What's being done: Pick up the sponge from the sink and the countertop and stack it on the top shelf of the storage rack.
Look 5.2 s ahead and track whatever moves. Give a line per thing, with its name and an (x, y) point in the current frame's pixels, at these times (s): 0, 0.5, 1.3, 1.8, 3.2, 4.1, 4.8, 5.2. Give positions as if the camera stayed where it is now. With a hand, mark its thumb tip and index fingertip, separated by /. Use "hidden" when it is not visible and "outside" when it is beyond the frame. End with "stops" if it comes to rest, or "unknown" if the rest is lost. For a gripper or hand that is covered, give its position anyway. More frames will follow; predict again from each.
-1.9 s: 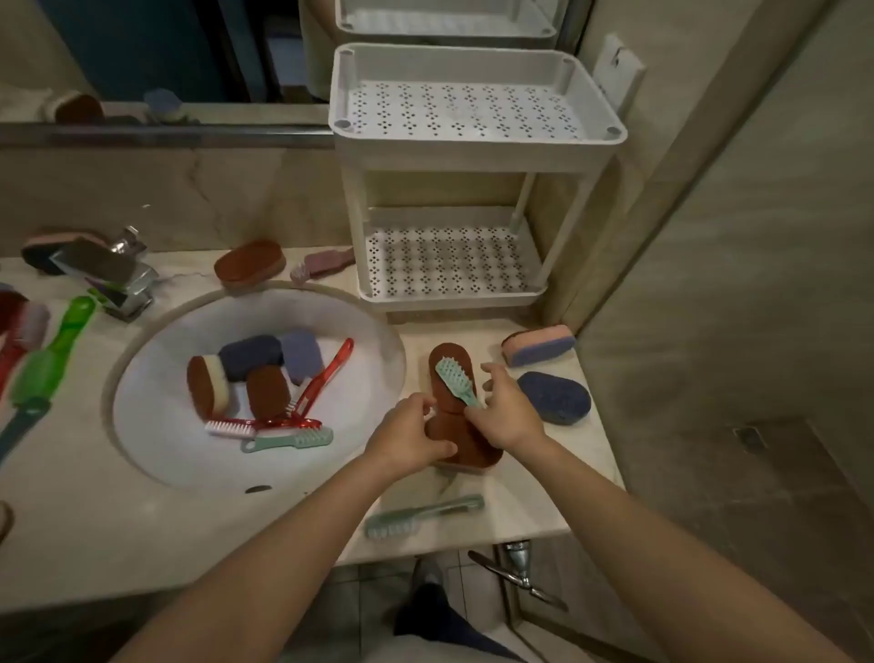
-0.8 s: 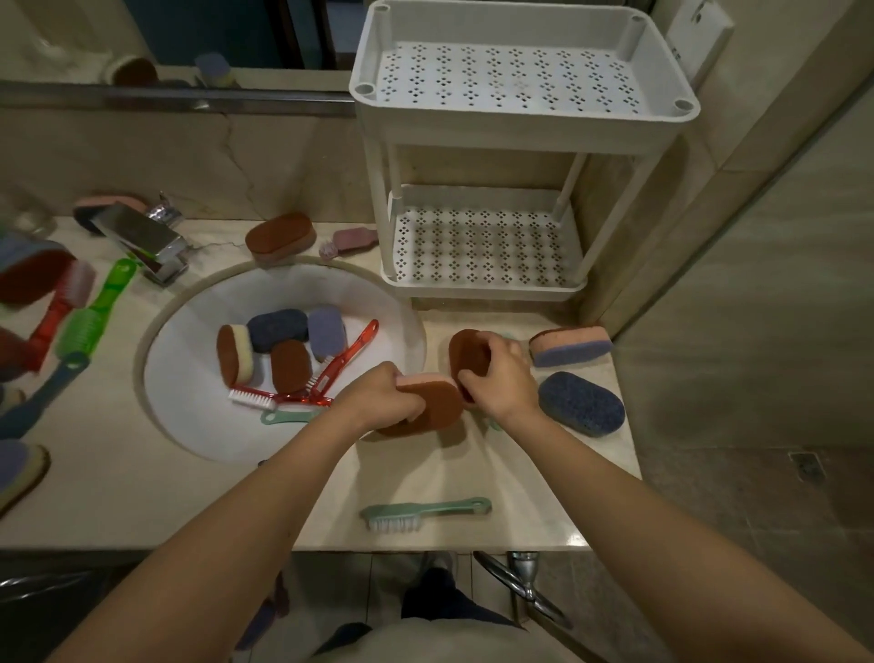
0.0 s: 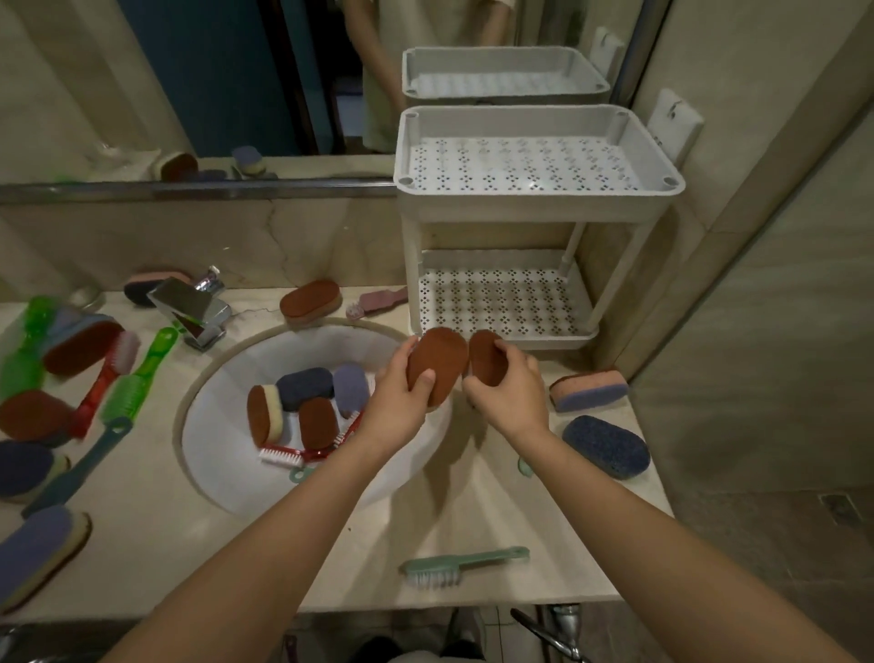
brown and pink oval sponge: (437, 365) (458, 265) (540, 117) (547, 138) stops
brown and pink oval sponge: (486, 357) (531, 265) (609, 137) (596, 133) (597, 130) (601, 142) stops
brown and blue oval sponge: (606, 446) (606, 446) (606, 446) (606, 446) (606, 446) (606, 446) (582, 443) (582, 434)
left hand: (429, 365)/(413, 331) (462, 297)/(433, 227) (570, 146)/(540, 74) (576, 147)/(538, 103) (544, 155)/(552, 141) (590, 359)/(607, 345) (565, 436)/(568, 430) (558, 431)/(557, 421)
right hand: (465, 371)/(498, 337) (489, 282)/(541, 239) (589, 138)/(610, 117) (589, 141)/(595, 141) (608, 144)/(595, 165) (630, 369)/(627, 329) (600, 462)/(597, 417) (592, 439)/(594, 418)

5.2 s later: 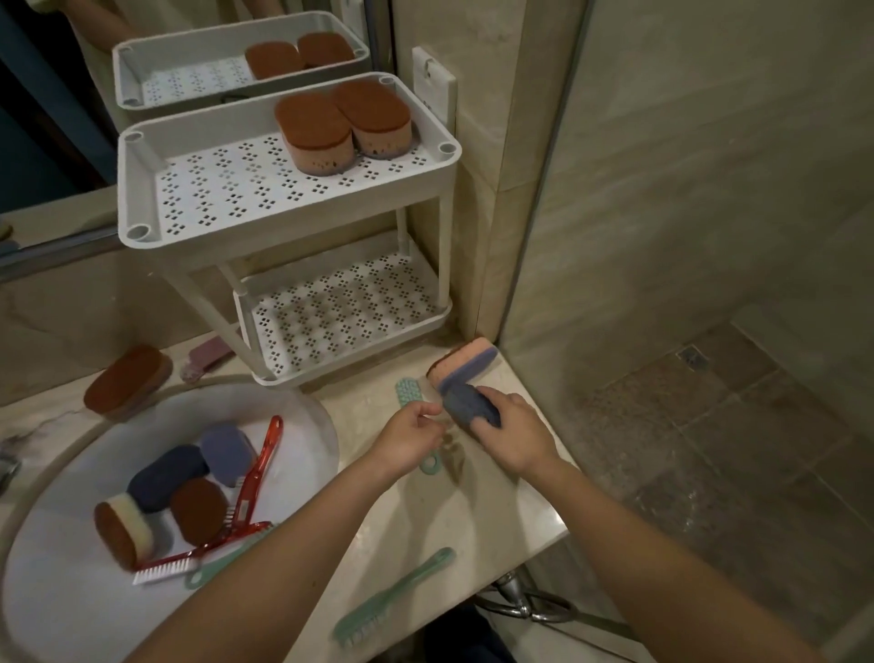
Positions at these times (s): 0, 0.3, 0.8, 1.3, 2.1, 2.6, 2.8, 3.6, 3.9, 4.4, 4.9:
brown and blue oval sponge: (471, 406) (454, 403) (393, 392) (386, 393) (320, 282) (216, 170) (198, 156) (197, 153) (189, 156) (176, 147) (177, 150)
brown, pink and purple sponge: (463, 364) (463, 364) (443, 373) (451, 380) (364, 295) (276, 174) (259, 146) (244, 139) (249, 153) stops
left hand: (440, 424)/(439, 411) (443, 388)/(439, 386) (373, 367)/(367, 363) (367, 369)/(363, 361) (264, 266)/(275, 251) (147, 122)/(116, 89) (169, 115)/(86, 65) (226, 176)/(142, 95) (217, 191)/(168, 119) (177, 182)/(180, 153) (197, 172)/(190, 145)
right hand: (474, 416)/(473, 392) (476, 389)/(455, 402) (447, 375)/(437, 337) (456, 384)/(453, 359) (365, 284)/(347, 241) (269, 144)/(259, 105) (245, 119)/(255, 94) (227, 165)/(240, 113) (240, 185)/(247, 137) (272, 163)/(253, 159) (266, 174)/(242, 139)

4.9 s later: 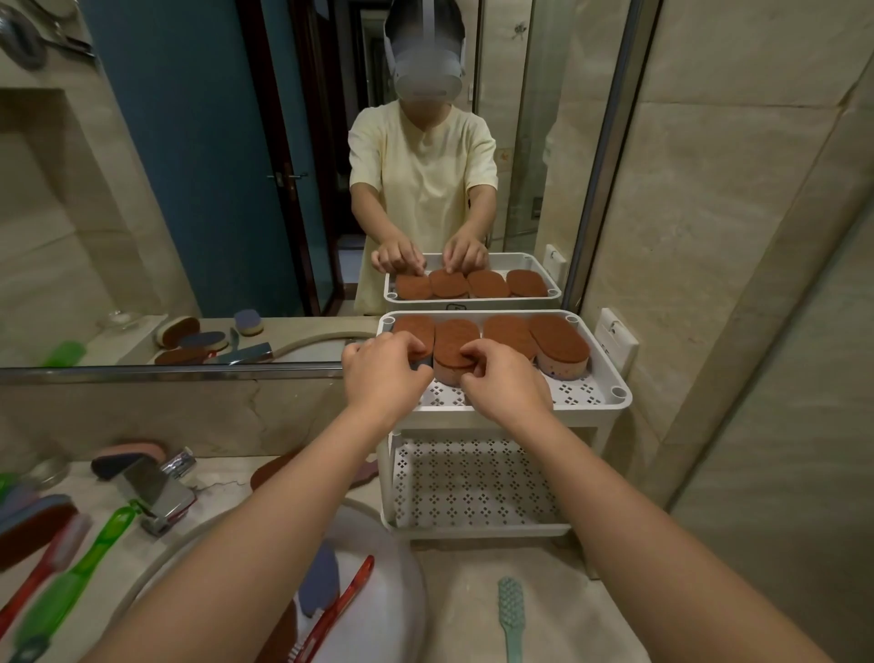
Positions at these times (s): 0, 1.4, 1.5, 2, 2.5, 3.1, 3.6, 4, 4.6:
brown, pink and purple sponge: (273, 472) (273, 472) (273, 472) (272, 465) (292, 470) (294, 470) (293, 472) (277, 469) (244, 422)
brown, pink and purple sponge: (320, 580) (320, 580) (320, 580) (320, 580) (320, 580) (316, 570) (312, 562) (304, 531) (287, 478)
left hand: (425, 359)/(426, 340) (259, 468)/(269, 437) (249, 480)/(262, 449) (261, 485)/(262, 457) (289, 487)/(275, 453) (289, 488)/(277, 455) (288, 491)/(276, 455) (284, 481)/(266, 458) (243, 430)/(238, 418)
right hand: (469, 372)/(459, 342) (312, 471)/(300, 471) (302, 481)/(292, 477) (296, 509)/(293, 497) (312, 551)/(325, 538) (302, 574)/(332, 551) (297, 555)/(319, 559) (290, 525)/(306, 521) (296, 427)/(290, 450)

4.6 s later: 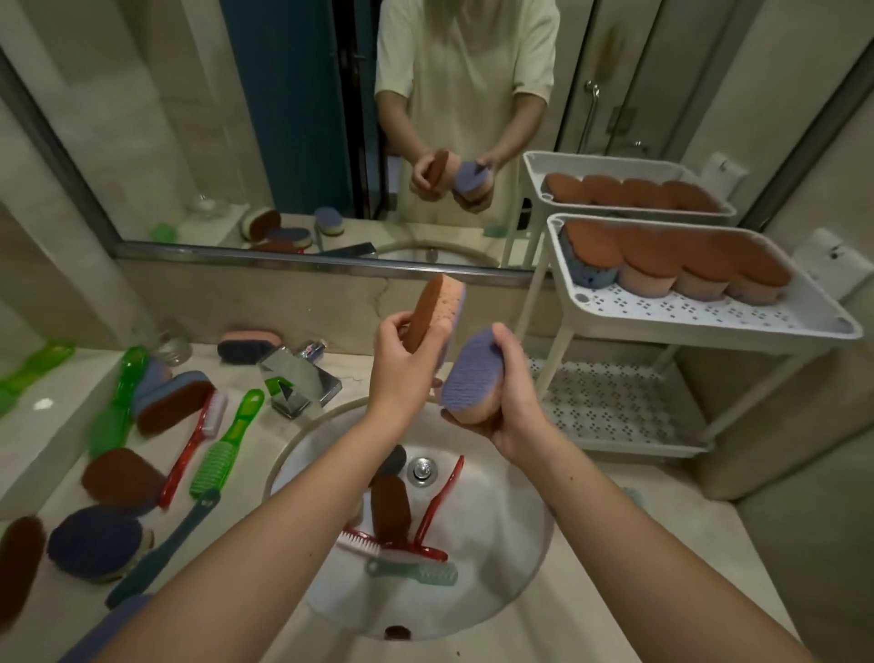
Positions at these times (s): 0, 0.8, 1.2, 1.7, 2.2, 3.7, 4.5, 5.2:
brown, pink and purple sponge: (436, 317) (694, 236) (710, 267) (671, 288) (686, 294) stops
brown, pink and purple sponge: (475, 376) (757, 275) (775, 272) (760, 300) (768, 306) stops
brown and yellow oval sponge: hidden hidden hidden hidden hidden (341, 482) (355, 500) (386, 482)
brown and blue oval sponge: (391, 509) (391, 509) hidden hidden hidden (388, 508) (390, 518) (417, 477)
left hand: (448, 324)/(422, 312) (711, 259)/(663, 209) (682, 299)/(707, 219) (668, 296)/(667, 256) (687, 305)/(707, 275) (344, 478)/(327, 462) (361, 478)/(338, 443) (376, 451)/(360, 442)
right hand: (489, 327)/(464, 350) (751, 260)/(728, 261) (766, 298)/(764, 237) (751, 308)/(709, 296) (746, 324)/(723, 290) (385, 494)/(389, 462) (365, 515)/(394, 467) (420, 452)/(416, 447)

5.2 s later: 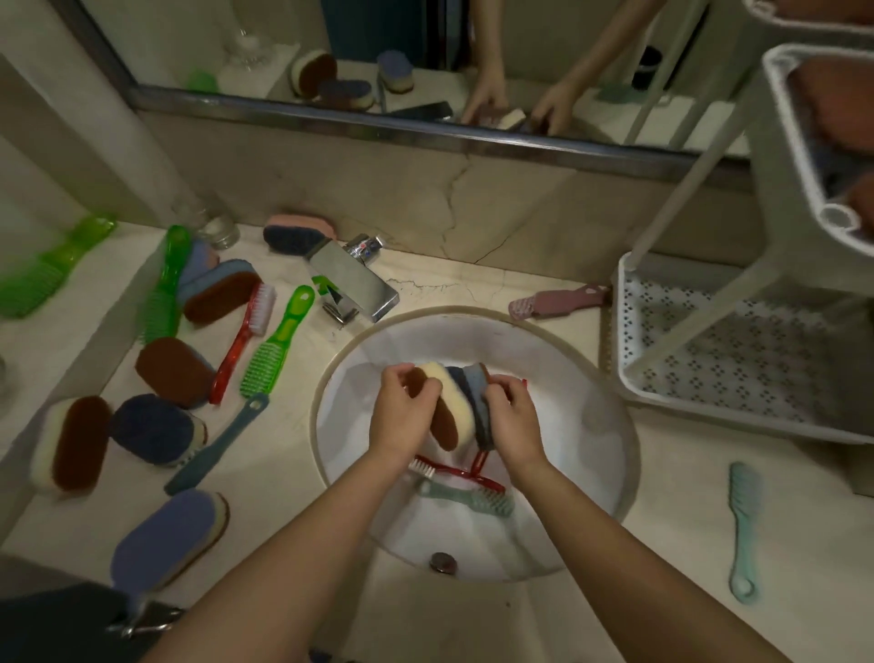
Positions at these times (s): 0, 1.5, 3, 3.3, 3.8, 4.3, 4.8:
brown and yellow oval sponge: (442, 405) outside outside outside outside outside outside
brown and blue oval sponge: (477, 405) outside outside outside outside outside outside
left hand: (435, 379)/(417, 364) outside outside outside outside outside (533, 337)/(579, 310)
right hand: (485, 387)/(481, 379) outside outside outside outside outside (630, 329)/(601, 284)

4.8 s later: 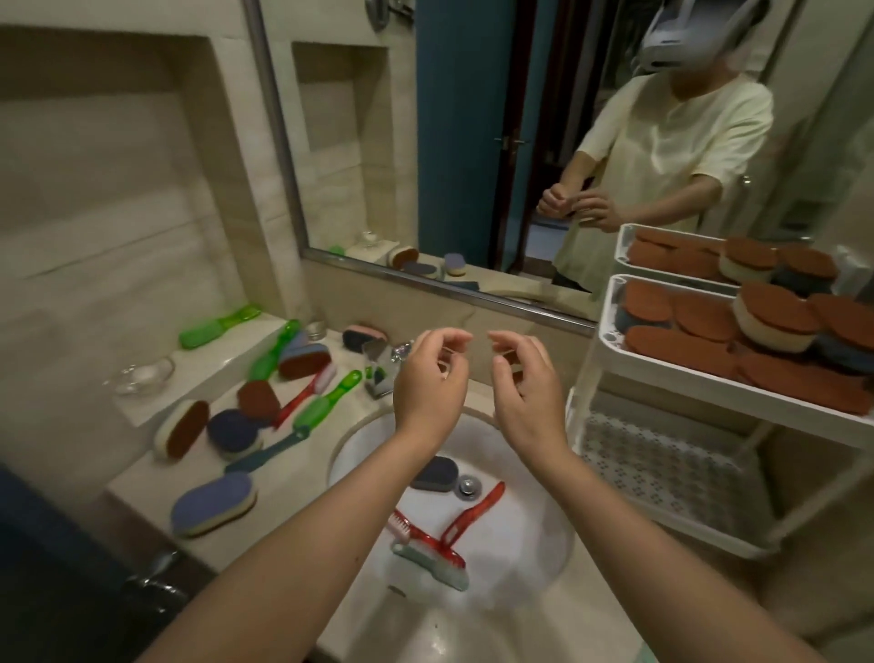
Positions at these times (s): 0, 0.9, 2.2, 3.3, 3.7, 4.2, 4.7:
brown, pink and navy sponge: (365, 338) (365, 338) (347, 320) (366, 434) (384, 460) (379, 471) (383, 462)
brown and blue oval sponge: (434, 473) (434, 473) (434, 473) (434, 473) (434, 473) (429, 468) (421, 461)
left hand: (458, 355)/(473, 340) (320, 319)/(324, 309) (331, 315)/(330, 310) (361, 427)/(361, 413) (378, 448)/(377, 432) (375, 458)/(375, 440) (377, 444)/(381, 434)
right hand: (498, 356)/(487, 335) (353, 320)/(360, 301) (357, 328)/(364, 317) (376, 447)/(377, 437) (414, 473)/(418, 453) (420, 485)/(425, 446) (412, 459)/(431, 447)

